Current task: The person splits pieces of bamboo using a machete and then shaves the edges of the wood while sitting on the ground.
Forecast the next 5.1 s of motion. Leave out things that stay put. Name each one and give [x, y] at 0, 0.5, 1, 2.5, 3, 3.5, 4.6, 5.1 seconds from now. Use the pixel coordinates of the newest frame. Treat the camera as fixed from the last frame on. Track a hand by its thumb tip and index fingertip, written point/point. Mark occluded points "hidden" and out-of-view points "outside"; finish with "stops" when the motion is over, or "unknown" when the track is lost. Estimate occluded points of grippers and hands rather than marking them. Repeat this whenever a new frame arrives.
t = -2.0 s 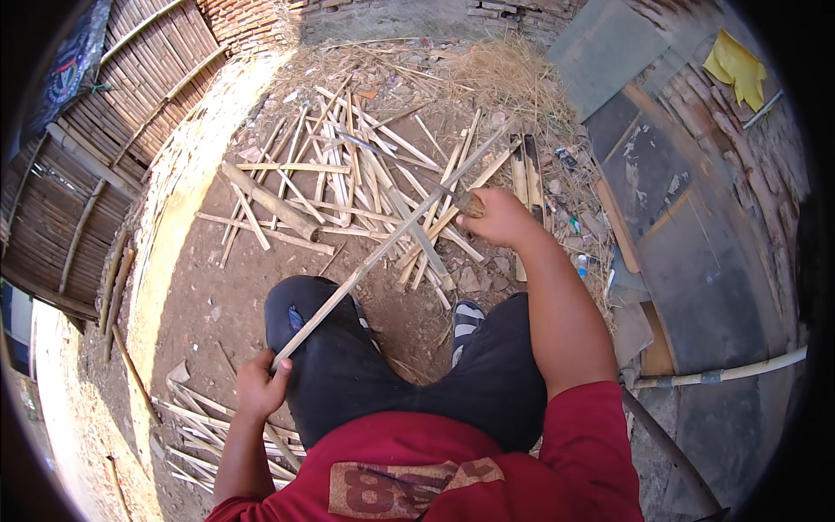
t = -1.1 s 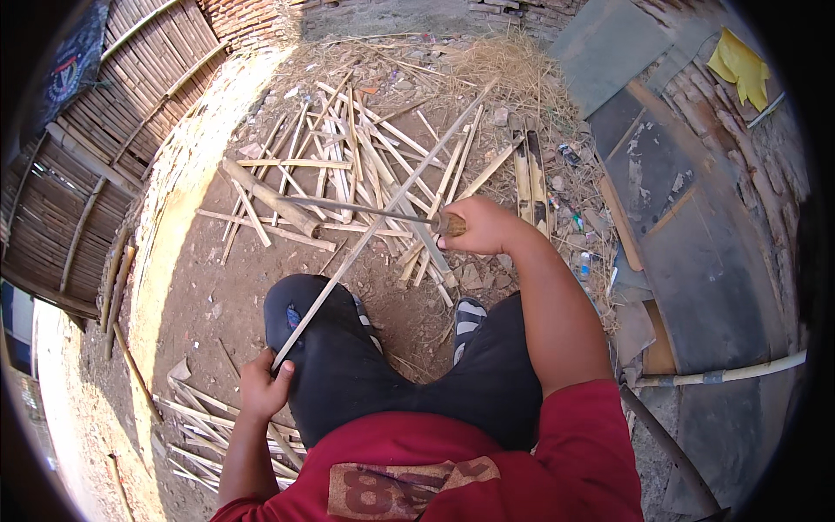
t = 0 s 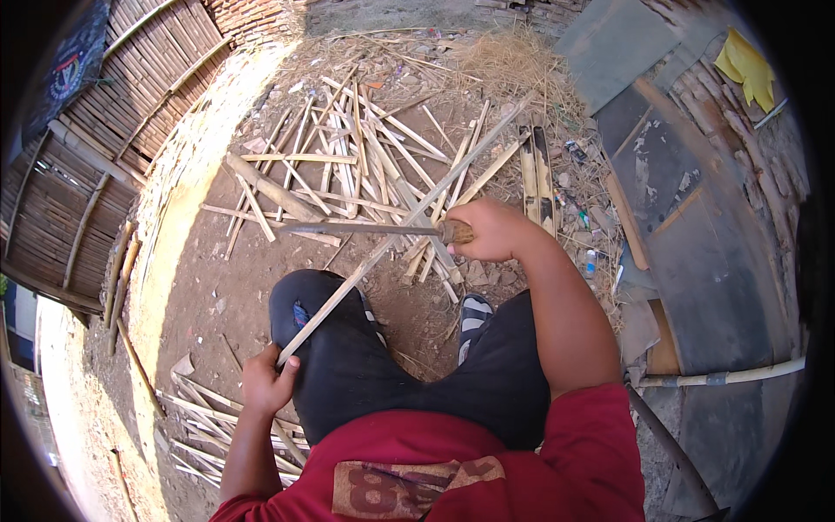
machete with wooden handle: [381, 230] [369, 261] [380, 228] [461, 124] [392, 188] [374, 246] [365, 256] [383, 209]
right hand: [450, 251]/[453, 228] [445, 255]/[444, 238] [450, 249]/[451, 232] [488, 188]/[490, 171] [458, 225]/[457, 208] [448, 257]/[450, 237] [438, 260]/[441, 241] [447, 244]/[453, 223]

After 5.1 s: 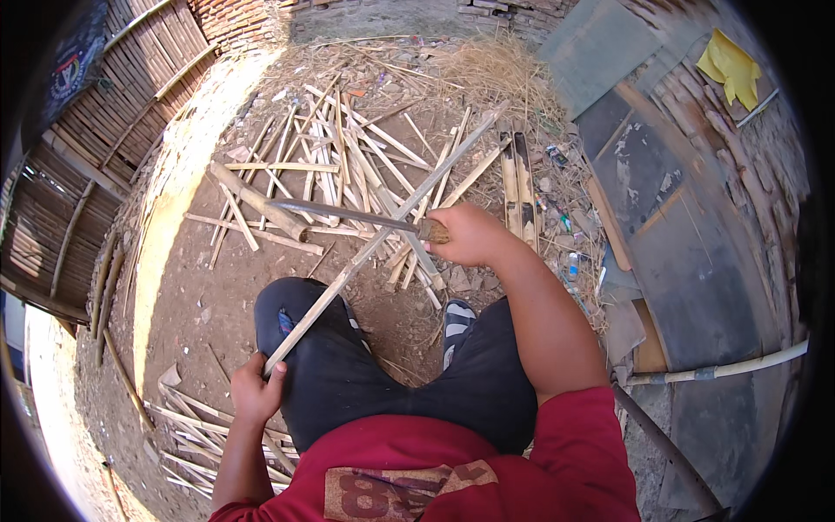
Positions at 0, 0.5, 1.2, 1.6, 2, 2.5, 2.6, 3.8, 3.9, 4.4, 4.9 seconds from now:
machete with wooden handle: [363, 217] [403, 159] [357, 219] [396, 163] [365, 199] [341, 273] [390, 174] [428, 143] [424, 143] [424, 146] [348, 251]
right hand: [427, 251]/[432, 230] [446, 221]/[450, 201] [422, 251]/[425, 235] [441, 220]/[448, 203] [427, 236]/[427, 220] [416, 262]/[417, 243] [436, 227]/[441, 213] [456, 204]/[461, 190] [454, 208]/[461, 192] [457, 208]/[462, 190] [418, 253]/[423, 236]

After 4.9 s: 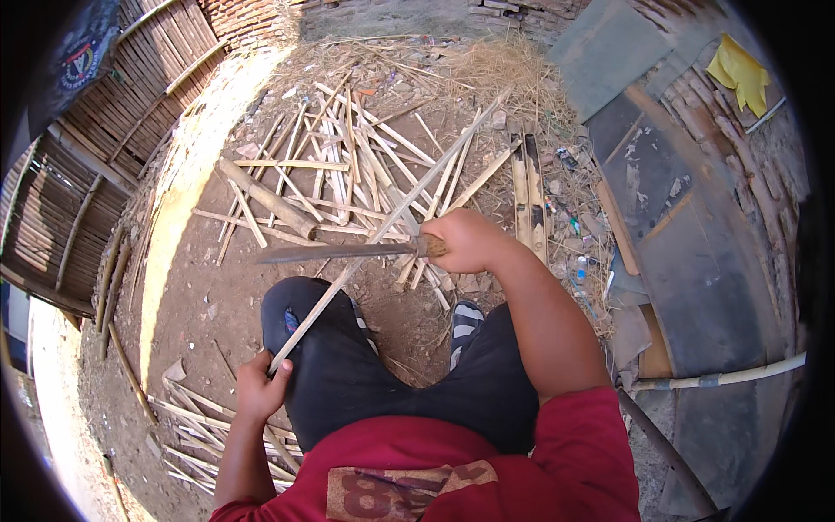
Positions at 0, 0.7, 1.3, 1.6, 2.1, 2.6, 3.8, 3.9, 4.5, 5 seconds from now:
machete with wooden handle: [357, 251] [393, 178] [449, 123] [427, 144] [421, 151] [424, 131] [445, 115] [448, 118] [419, 134] [420, 125]
long thin bamboo strip: [388, 223] [381, 225] [398, 176] [455, 127] [428, 127] [449, 102] [466, 107] [471, 109] [454, 105] [443, 99]
left hand: [292, 360]/[271, 375] [297, 363]/[273, 377] [294, 292]/[261, 298] [357, 201]/[322, 197] [351, 201]/[324, 211] [322, 200]/[308, 202] [355, 199]/[333, 209] [355, 199]/[331, 209] [336, 201]/[315, 210] [328, 200]/[308, 210]
right hand: [429, 254]/[433, 237] [446, 232]/[447, 216] [474, 191]/[482, 174] [476, 193]/[488, 174] [458, 191]/[465, 180] [473, 190]/[483, 174] [486, 180]/[493, 163] [484, 182]/[492, 165] [475, 187]/[481, 171] [473, 184]/[478, 166]

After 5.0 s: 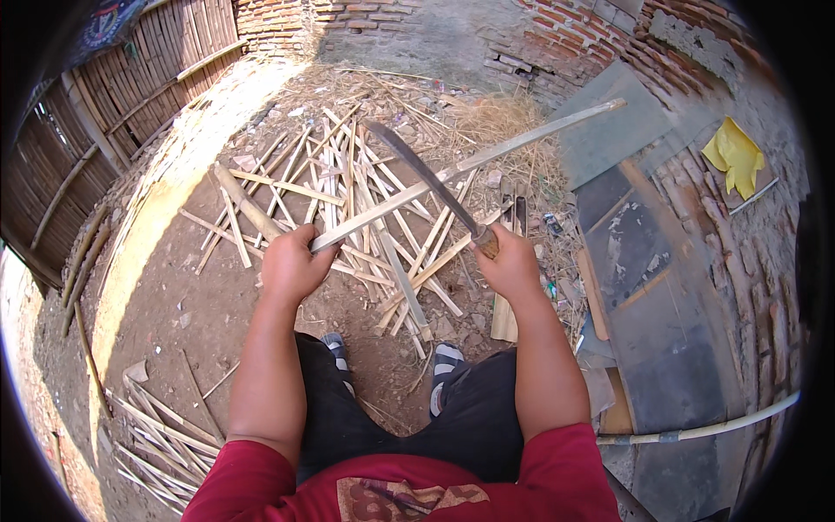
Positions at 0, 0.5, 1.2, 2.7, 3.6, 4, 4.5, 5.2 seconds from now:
machete with wooden handle: [436, 185] [468, 172] [388, 233] [433, 190] [424, 193] [417, 198] [460, 176] [441, 188]
long thin bamboo strip: [463, 166] [464, 177] [476, 186] [474, 195] [473, 175] [470, 182] [473, 180] [474, 189]
left hand: [336, 244]/[314, 249] [333, 246]/[311, 249] [343, 251]/[318, 255] [356, 254]/[331, 255] [351, 250]/[325, 254] [347, 251]/[319, 257] [347, 250]/[320, 255] [346, 248]/[322, 251]
right hand: [476, 251]/[483, 235] [487, 239]/[498, 225] [463, 258]/[468, 242] [469, 247]/[480, 235] [467, 248]/[476, 235] [476, 245]/[483, 226] [486, 239]/[500, 223] [484, 244]/[492, 228]

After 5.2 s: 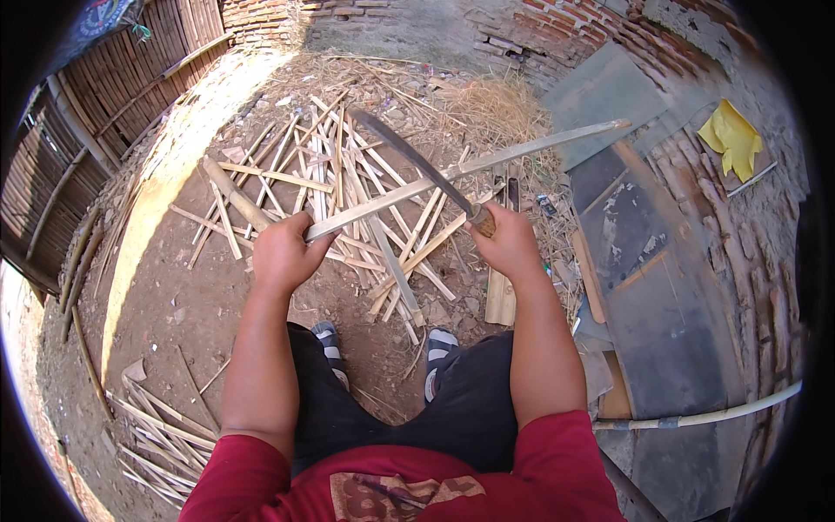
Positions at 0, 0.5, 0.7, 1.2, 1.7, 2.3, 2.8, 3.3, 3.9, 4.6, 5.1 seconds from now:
machete with wooden handle: [428, 170] [399, 186] [486, 142] [504, 137] [520, 125] [432, 162] [451, 157] [461, 151] [484, 138] [389, 196] [398, 192]
long thin bamboo strip: [462, 170] [465, 169] [447, 166] [441, 215] [462, 162] [443, 188] [443, 178] [445, 169] [442, 147] [454, 157] [456, 162]
left hand: [332, 234]/[308, 237] [330, 234]/[304, 236] [315, 232]/[289, 234] [291, 309]/[257, 306] [323, 252]/[304, 246] [330, 252]/[308, 260] [341, 260]/[306, 264] [343, 264]/[309, 267] [343, 260]/[310, 265] [350, 265]/[317, 268] [352, 272]/[318, 271]
right hand: [474, 226]/[482, 209] [459, 229]/[470, 212] [485, 211]/[497, 201] [465, 205]/[464, 207] [494, 201]/[505, 185] [459, 225]/[472, 212] [469, 220]/[480, 204] [469, 222]/[483, 209] [471, 217]/[480, 210] [435, 266]/[444, 254] [441, 260]/[450, 245]

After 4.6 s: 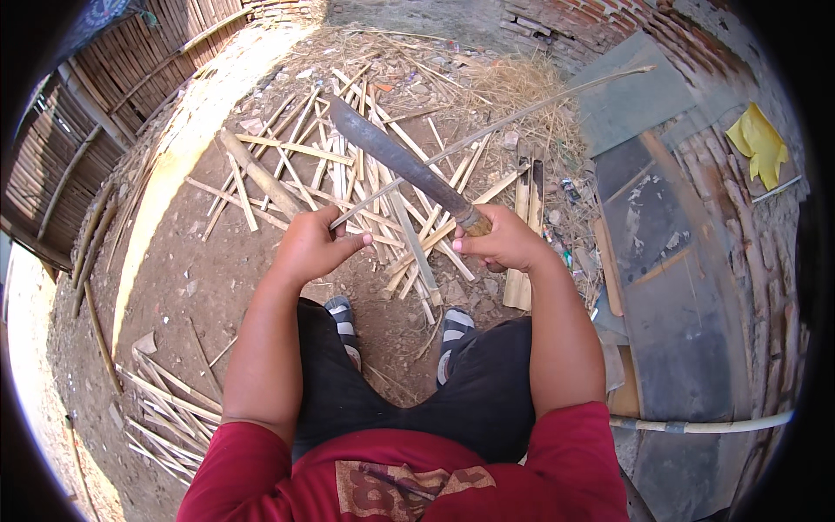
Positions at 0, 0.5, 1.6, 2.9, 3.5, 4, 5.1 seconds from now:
machete with wooden handle: [412, 168] [422, 165] [494, 120] [414, 152] [401, 171] [356, 201] [369, 214]
long thin bamboo strip: [483, 132] [485, 137] [473, 138] [380, 198] [370, 211] [361, 215] [371, 214]
left hand: [369, 239]/[334, 241] [371, 247]/[334, 244] [362, 245]/[325, 243] [273, 370]/[249, 379] [265, 366]/[259, 384] [282, 373]/[260, 386] [269, 378]/[262, 379]
right hand: [459, 244]/[468, 232] [464, 239]/[474, 223] [494, 186]/[517, 186] [462, 223]/[476, 198] [453, 232]/[459, 210] [428, 246]/[427, 220] [454, 239]/[456, 216]

